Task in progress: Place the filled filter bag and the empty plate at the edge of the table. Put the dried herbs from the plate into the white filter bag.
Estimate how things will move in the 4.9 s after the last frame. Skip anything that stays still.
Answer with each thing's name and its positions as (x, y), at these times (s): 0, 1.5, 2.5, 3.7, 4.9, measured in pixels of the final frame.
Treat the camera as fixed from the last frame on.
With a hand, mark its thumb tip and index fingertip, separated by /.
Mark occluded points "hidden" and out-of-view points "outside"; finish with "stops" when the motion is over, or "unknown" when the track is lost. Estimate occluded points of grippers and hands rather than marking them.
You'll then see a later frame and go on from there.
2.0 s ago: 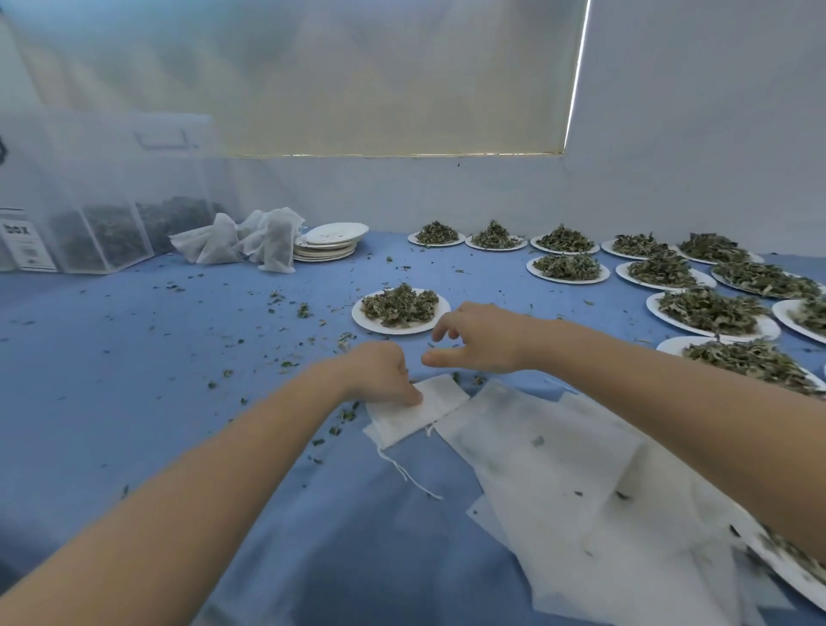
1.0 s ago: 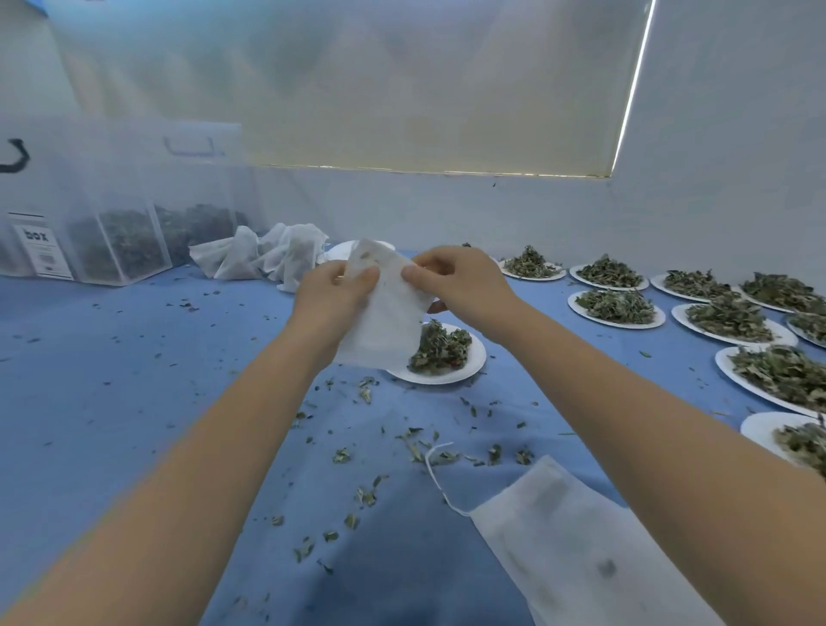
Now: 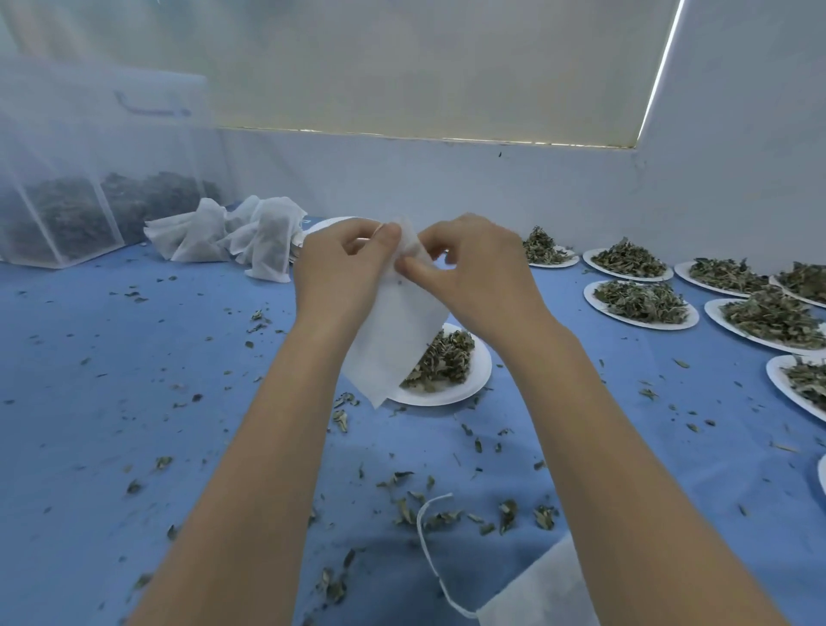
white filter bag: (394, 320) (391, 294) (365, 342) (371, 337) (367, 326)
pile of dried herbs: (439, 359) (439, 359) (419, 359) (421, 367) (411, 367)
left hand: (395, 223)/(403, 234) (452, 345)/(437, 241) (375, 367)/(360, 313) (392, 358)/(370, 317) (386, 369)/(368, 269)
right hand: (397, 255)/(405, 253) (449, 240)/(421, 250) (415, 346)/(411, 330) (382, 328)/(373, 327) (373, 343)/(362, 291)

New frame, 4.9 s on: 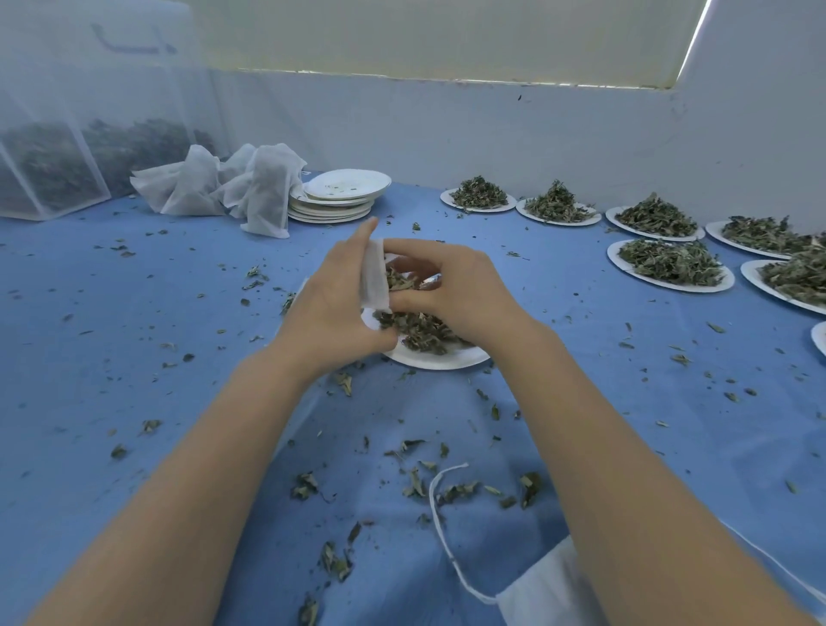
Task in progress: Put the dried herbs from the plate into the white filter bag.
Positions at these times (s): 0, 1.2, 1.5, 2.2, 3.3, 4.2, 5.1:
white filter bag: (373, 281) (383, 304) (371, 299) (374, 305) (373, 295) (368, 296) (369, 302)
pile of dried herbs: (423, 325) (423, 337) (431, 324) (435, 307) (434, 329) (431, 313) (423, 314)
left hand: (394, 329)/(374, 217) (393, 320)/(383, 269) (379, 314)/(366, 258) (381, 327)/(367, 270) (393, 313)/(378, 271) (383, 312)/(366, 265) (384, 321)/(369, 274)
right hand: (380, 300)/(367, 241) (396, 307)/(389, 324) (425, 308)/(405, 297) (427, 293)/(410, 282) (405, 311)/(391, 271) (442, 280)/(410, 253) (423, 308)/(425, 308)

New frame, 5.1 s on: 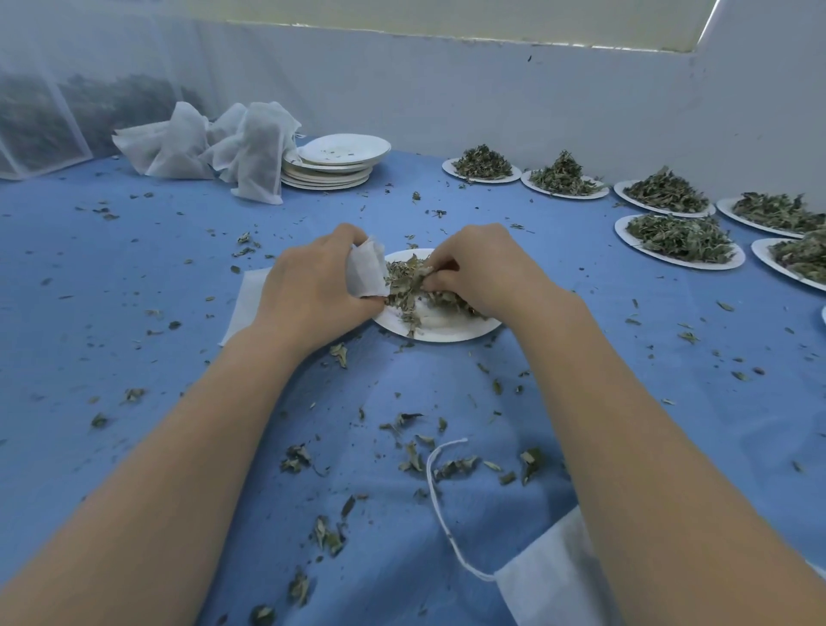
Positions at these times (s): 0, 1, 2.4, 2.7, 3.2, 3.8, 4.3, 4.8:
white filter bag: (365, 271) (369, 262) (367, 259) (370, 260) (382, 265) (373, 257) (373, 259) (372, 264)
pile of dried herbs: (422, 285) (433, 302) (427, 305) (431, 296) (420, 316) (434, 293) (426, 290) (415, 289)
left hand: (381, 291)/(366, 241) (395, 277)/(379, 233) (384, 275)/(377, 213) (398, 265)/(387, 208) (413, 290)/(402, 214) (366, 283)/(364, 232) (362, 287)/(360, 235) (366, 291)/(359, 242)
right hand: (423, 278)/(425, 279) (382, 268)/(352, 253) (382, 263)/(366, 258) (390, 254)/(368, 236) (400, 275)/(387, 290) (411, 247)/(397, 238) (428, 313)/(438, 287) (441, 283)/(432, 281)

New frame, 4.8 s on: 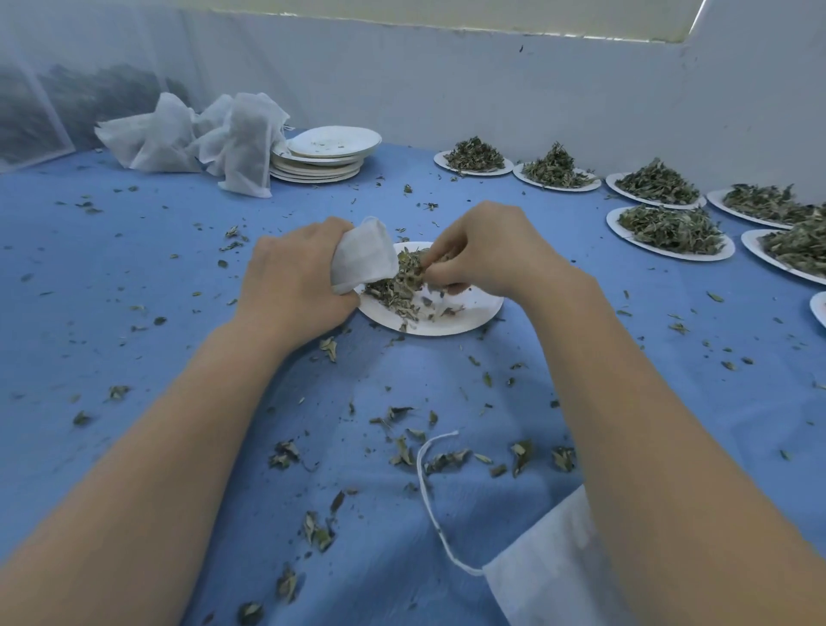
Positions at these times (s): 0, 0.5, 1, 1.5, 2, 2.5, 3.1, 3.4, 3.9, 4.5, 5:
white filter bag: (361, 257) (371, 255) (367, 254) (366, 254) (361, 251) (363, 253) (366, 248) (365, 248) (351, 242) (351, 256) (353, 257)
left hand: (356, 284)/(348, 235) (361, 288)/(360, 230) (366, 282)/(361, 230) (352, 281)/(347, 230) (352, 276)/(342, 223) (350, 280)/(342, 226) (379, 268)/(363, 222) (386, 268)/(367, 221) (362, 264)/(338, 213) (341, 274)/(332, 225) (345, 277)/(336, 227)
right hand: (432, 276)/(422, 274) (383, 258)/(363, 242) (395, 252)/(369, 248) (473, 263)/(443, 243) (426, 290)/(447, 272) (450, 277)/(444, 279) (381, 250)/(359, 238) (384, 238)/(370, 250) (371, 239)/(346, 228) (446, 264)/(409, 251) (425, 273)/(416, 272)

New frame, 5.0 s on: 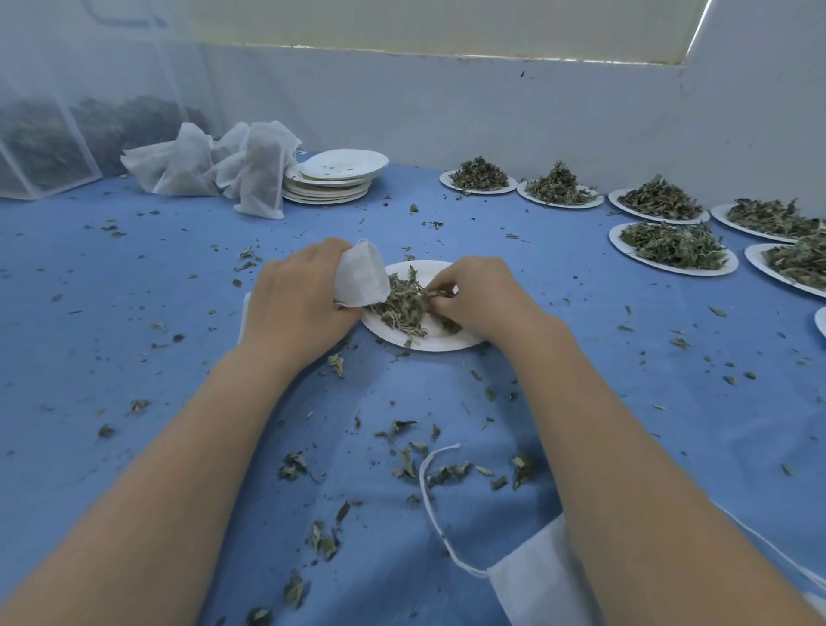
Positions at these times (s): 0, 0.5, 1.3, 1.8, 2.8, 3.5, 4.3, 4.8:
white filter bag: (360, 276) (366, 276) (374, 272) (382, 278) (343, 262) (357, 276) (376, 258) (403, 256)
pile of dried herbs: (408, 302) (413, 287) (411, 317) (415, 322) (409, 314) (418, 314) (422, 326) (427, 324)
left hand: (353, 295)/(344, 248) (358, 297)/(347, 245) (389, 285)/(364, 237) (401, 289)/(371, 252) (349, 269)/(324, 234) (357, 287)/(340, 242) (377, 277)/(357, 229) (412, 271)/(394, 227)
right hand: (429, 290)/(421, 289) (434, 257)/(412, 266) (391, 272)/(368, 264) (390, 280)/(391, 302) (404, 286)/(389, 290) (410, 284)/(410, 291) (382, 240)/(374, 233) (416, 257)/(398, 259)

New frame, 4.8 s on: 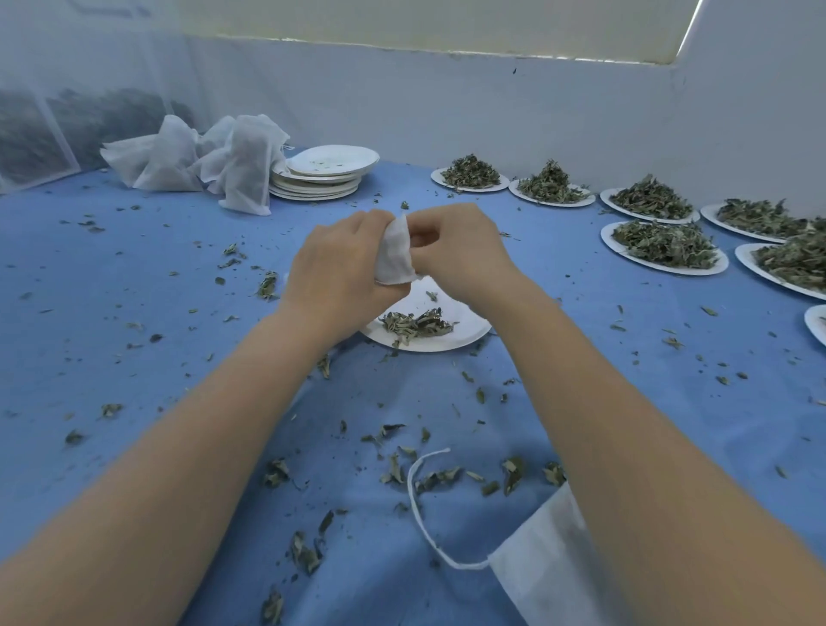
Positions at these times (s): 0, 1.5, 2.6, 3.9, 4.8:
white filter bag: (392, 253) (360, 243) (364, 255) (381, 258) (363, 260)
pile of dried herbs: (416, 324) (414, 324) (402, 309) hidden hidden
left hand: (402, 269)/(383, 223) (361, 255)/(347, 215) (362, 265)/(352, 225) (405, 290)/(389, 224) (376, 281)/(350, 251)
right hand: (406, 254)/(386, 257) (421, 289)/(381, 302) (401, 307)/(388, 308) (395, 255)/(369, 254) (383, 352)/(468, 258)

